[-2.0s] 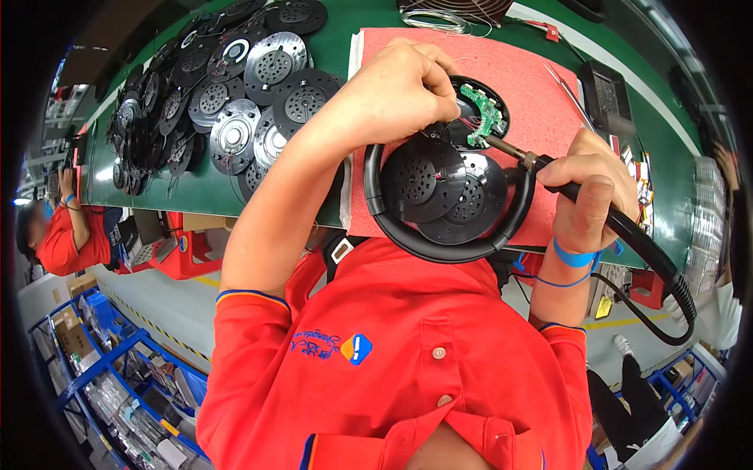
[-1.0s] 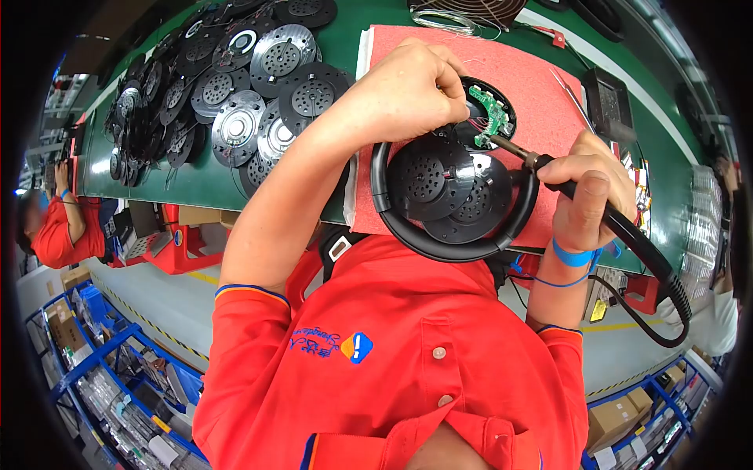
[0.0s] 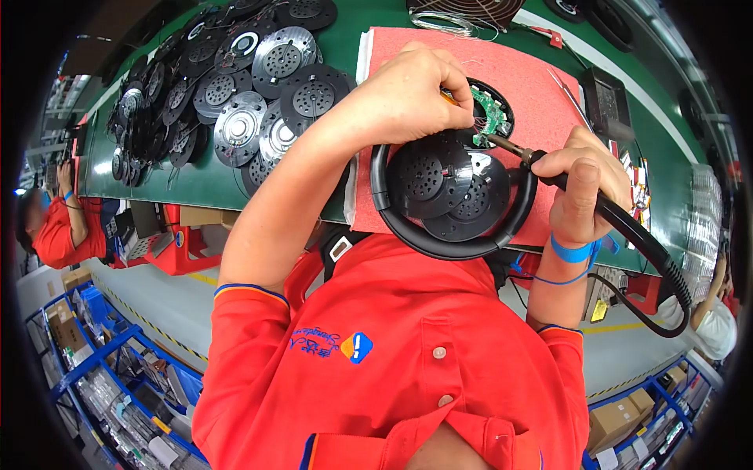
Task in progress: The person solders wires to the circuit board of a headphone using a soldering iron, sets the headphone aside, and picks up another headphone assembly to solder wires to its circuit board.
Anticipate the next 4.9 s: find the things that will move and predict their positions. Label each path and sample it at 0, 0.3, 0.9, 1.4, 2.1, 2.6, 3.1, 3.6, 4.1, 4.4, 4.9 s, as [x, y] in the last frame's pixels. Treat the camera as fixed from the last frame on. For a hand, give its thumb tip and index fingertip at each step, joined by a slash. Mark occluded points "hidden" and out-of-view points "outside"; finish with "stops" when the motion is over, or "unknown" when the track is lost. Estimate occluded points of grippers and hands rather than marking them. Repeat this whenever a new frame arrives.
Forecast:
soldering iron: [572, 186] [571, 185] [569, 189] [569, 189] [584, 185] [580, 180] [577, 181] [559, 247] [580, 265] [688, 127] [650, 57]
black headphone assembly: [455, 179] [455, 179] [455, 179] [455, 179] [455, 179] [455, 179] [455, 179] [455, 179] [552, 173] [663, 65] [639, 29]
small silver battery with wires: [449, 99] [450, 99] [449, 99] [449, 99] hidden hidden hidden [437, 104] [584, 97] hidden hidden
left hand: [465, 118]/[461, 107] [465, 119]/[461, 108] [462, 119]/[459, 108] [461, 120]/[459, 111] [474, 114]/[471, 107] [474, 117]/[470, 110] [471, 114]/[464, 110] [392, 71]/[387, 49] outside outside [109, 26]/[110, 23]
right hand: [568, 155]/[547, 165] [565, 155]/[545, 164] [564, 159]/[541, 167] [562, 161]/[541, 167] [592, 158]/[561, 164] [593, 154]/[555, 156] [583, 150]/[552, 158] [495, 276]/[532, 267] [560, 292]/[560, 278] [666, 128]/[683, 122] [633, 60]/[642, 48]

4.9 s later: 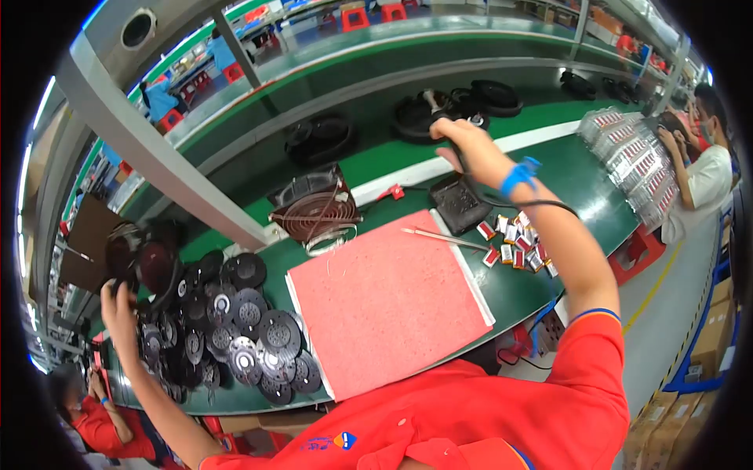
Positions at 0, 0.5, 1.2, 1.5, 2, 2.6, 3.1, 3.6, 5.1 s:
soldering iron: [451, 135] [445, 271] [434, 329] [435, 331] [432, 329] [409, 290] [407, 282] [411, 277] [410, 288]
black headphone assembly: [144, 261] [382, 337] [364, 351] [372, 339] stops
round speaker plate with wires: [269, 359] [269, 359] [269, 359] [269, 359] [287, 366] [347, 364] [362, 359] [364, 356] hidden
left hand: [120, 287]/[119, 282] [334, 343]/[324, 326] [322, 367]/[315, 357] [251, 382]/[246, 376] [291, 395]/[293, 392] [351, 332]/[353, 330] [375, 316]/[380, 320] [369, 302]/[368, 297] [370, 281]/[365, 273]
right hand: [443, 153]/[439, 137] [437, 294]/[430, 285] [426, 373]/[426, 346] [422, 367]/[423, 344] [416, 365]/[416, 339] [389, 316]/[385, 296] [385, 304]/[383, 289] [381, 297]/[387, 281] [398, 290]/[404, 277]

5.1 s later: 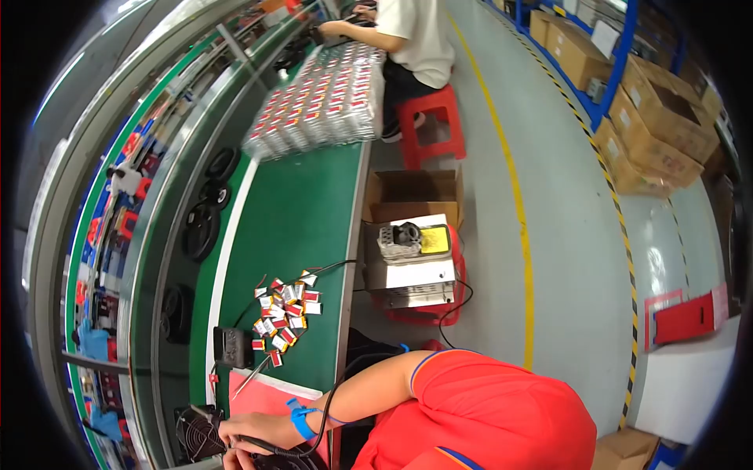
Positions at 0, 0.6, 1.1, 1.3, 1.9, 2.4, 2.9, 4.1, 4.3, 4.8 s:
soldering iron: [245, 439] [252, 445] [241, 439] [254, 444] [243, 433] [235, 440] [263, 449] [249, 446] stops
left hand: [238, 450]/[237, 446] [236, 451]/[238, 449] [234, 457]/[236, 452] [236, 456]/[240, 452] [242, 456]/[245, 453] [249, 457]/[251, 452] [253, 453]/[253, 450] [258, 453]/[258, 452] stops
right hand: [241, 447]/[234, 440] [247, 452]/[239, 444] [245, 454]/[232, 441] [237, 449]/[229, 440] [249, 444]/[240, 442] [245, 452]/[231, 448] [280, 456]/[264, 460] [238, 446]/[248, 443] stops

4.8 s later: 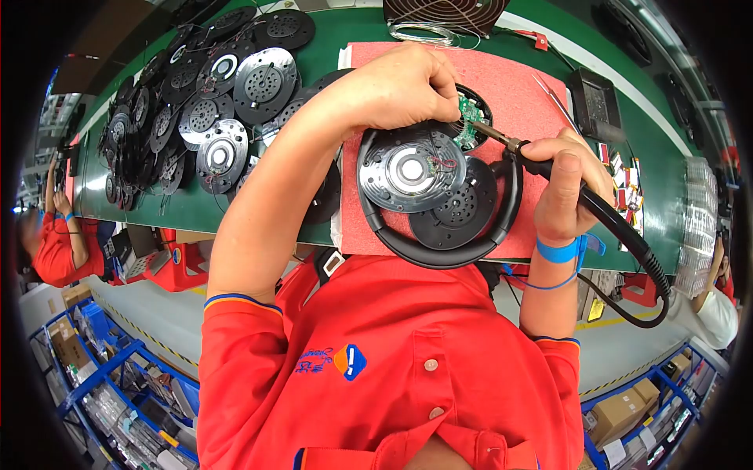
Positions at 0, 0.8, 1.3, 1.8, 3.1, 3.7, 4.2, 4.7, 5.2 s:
soldering iron: [555, 174] [558, 180] [556, 179] [563, 184] [576, 209] [552, 174] [549, 170] [548, 140] [565, 138]
right hand: [553, 146]/[534, 150] [565, 156]/[536, 156] [560, 153]/[532, 157] [569, 161]/[538, 157] [557, 162]/[566, 157] [522, 150]/[538, 134] [518, 142]/[528, 133] [508, 132]/[520, 118] [550, 148]/[542, 115]

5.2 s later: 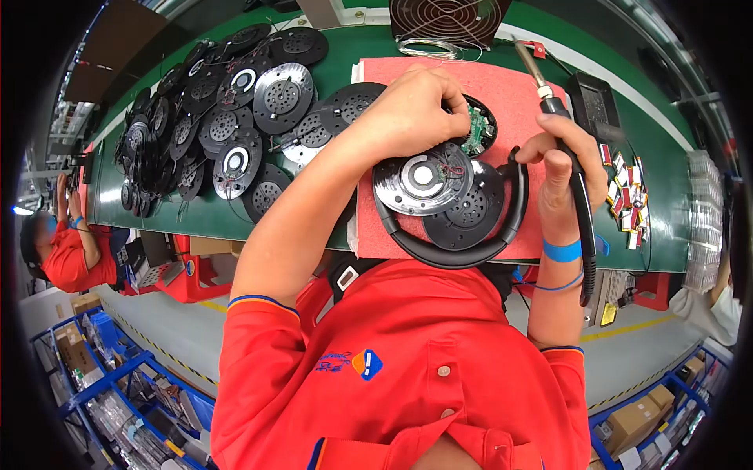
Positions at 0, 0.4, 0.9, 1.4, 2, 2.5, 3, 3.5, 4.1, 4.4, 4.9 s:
soldering iron: [562, 135] [526, 134] [569, 150] [569, 180] [562, 202] [567, 178] [570, 177] [566, 185] [562, 188] [561, 187] [618, 195]
right hand: [550, 145]/[541, 116] [503, 126]/[503, 116] [545, 154]/[546, 128] [574, 158]/[541, 160] [527, 159]/[534, 162] [560, 157]/[542, 162] [574, 164]/[547, 160] [561, 162]/[544, 169] [548, 161]/[533, 165] [539, 161]/[532, 167] [621, 212]/[601, 162]

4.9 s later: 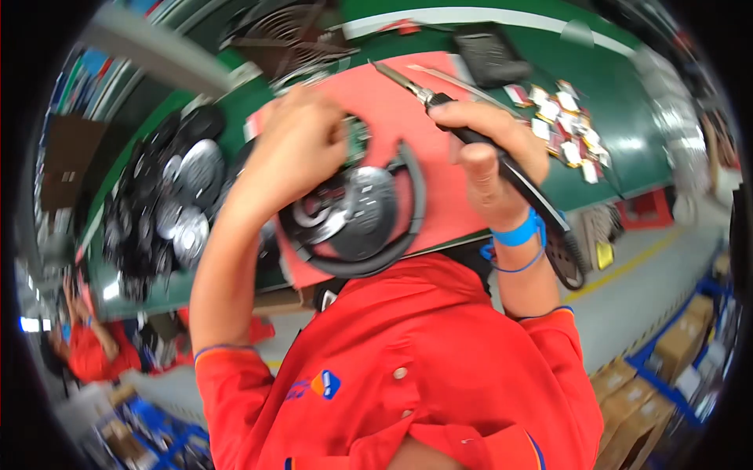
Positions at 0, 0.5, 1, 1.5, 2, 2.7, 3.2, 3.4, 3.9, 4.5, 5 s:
soldering iron: [471, 135] [623, 184] [626, 182] [628, 169] [635, 137] [395, 66] [379, 87] [380, 88] [408, 50] [400, 147] [386, 153]
small silver battery with wires: hidden hidden [609, 157] [616, 154] [621, 143] [362, 96] [322, 146] [320, 154] hidden hidden hidden
left hand: [333, 138]/[326, 141] [331, 146]/[329, 141] [332, 148]/[329, 144] [330, 149]/[325, 145] [334, 125]/[333, 113] [331, 116]/[343, 117] [327, 113]/[337, 109] [330, 118]/[336, 122] [328, 140]/[322, 139] [332, 149]/[327, 146] [332, 149]/[332, 138]
right hand: [468, 154]/[444, 110] [618, 178]/[619, 165] [611, 174]/[621, 161] [615, 160]/[625, 151] [616, 136]/[625, 125] [357, 100]/[354, 71] [345, 123]/[349, 87] [352, 121]/[350, 88] [441, 71]/[409, 25] [412, 120]/[397, 143] [364, 132]/[375, 151]

